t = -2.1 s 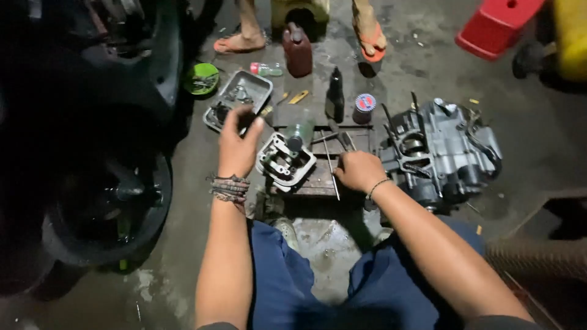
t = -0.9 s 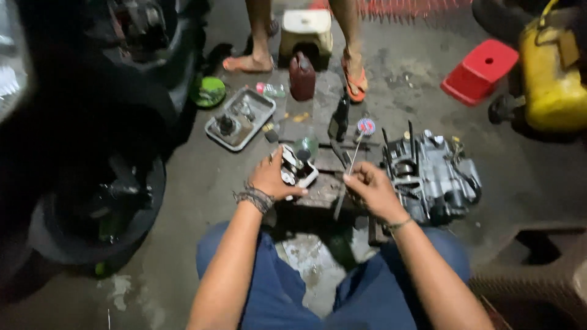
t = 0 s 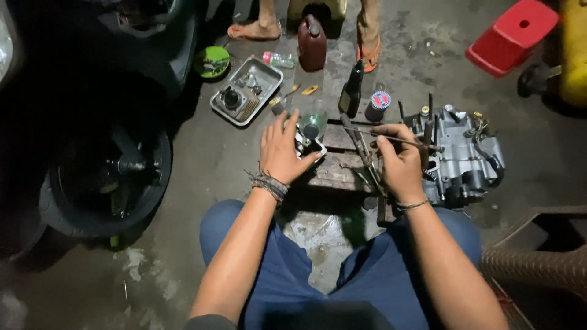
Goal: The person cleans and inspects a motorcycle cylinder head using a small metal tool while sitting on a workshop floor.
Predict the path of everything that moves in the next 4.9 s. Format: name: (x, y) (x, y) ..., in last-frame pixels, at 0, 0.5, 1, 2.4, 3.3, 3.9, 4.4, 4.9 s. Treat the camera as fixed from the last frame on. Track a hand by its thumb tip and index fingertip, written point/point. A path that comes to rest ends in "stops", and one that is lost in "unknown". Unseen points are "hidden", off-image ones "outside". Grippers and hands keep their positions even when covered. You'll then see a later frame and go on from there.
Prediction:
motorcycle cylinder head: (305, 147) (305, 154) (305, 154) (328, 155) (334, 153) stops
metal T-handle wrench: (396, 139) (413, 138) (414, 140) (404, 136) (406, 136) (405, 138) (404, 138) (396, 138)
clear plastic bottle with greenish liquid: (312, 126) (320, 104) (318, 92) (317, 86) stops
left hand: (321, 159)/(293, 110) (326, 85)/(316, 73) (321, 78)/(310, 64) (336, 171)/(316, 119) (337, 173)/(316, 131) stops
right hand: (378, 138)/(373, 133) (399, 135)/(392, 131) (400, 136)/(393, 133) (389, 133)/(384, 130) (390, 135)/(385, 132) (388, 136)/(383, 132) (386, 136)/(380, 133) (382, 138)/(378, 133)

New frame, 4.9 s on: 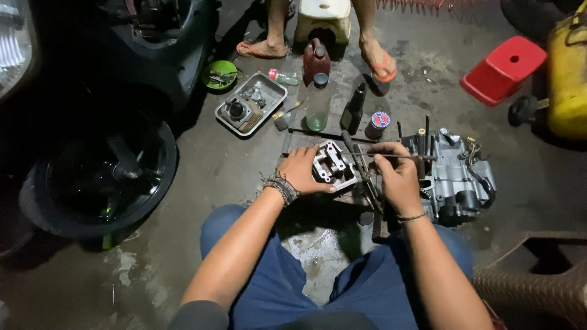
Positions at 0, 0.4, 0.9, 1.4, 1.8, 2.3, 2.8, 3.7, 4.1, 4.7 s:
metal T-handle wrench: (393, 156) (383, 161) (366, 175) (362, 191) (365, 186) stops
left hand: (335, 187)/(315, 146) (329, 189)/(315, 145) (325, 189)/(316, 147) (319, 196)/(312, 145) stops
right hand: (379, 155)/(375, 150) (371, 162)/(366, 153) (358, 176)/(352, 171) (354, 189)/(347, 188) (352, 187)/(348, 187) (353, 185)/(347, 188) (352, 187)/(347, 189) (355, 184)/(349, 188) stops

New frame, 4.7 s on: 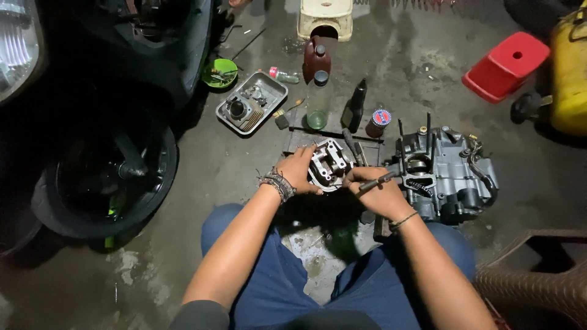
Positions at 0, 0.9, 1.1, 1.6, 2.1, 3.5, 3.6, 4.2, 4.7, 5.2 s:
left hand: (321, 190)/(313, 146) (322, 193)/(313, 147) (320, 192)/(312, 146) (327, 190)/(304, 144) (333, 194)/(310, 146) stops

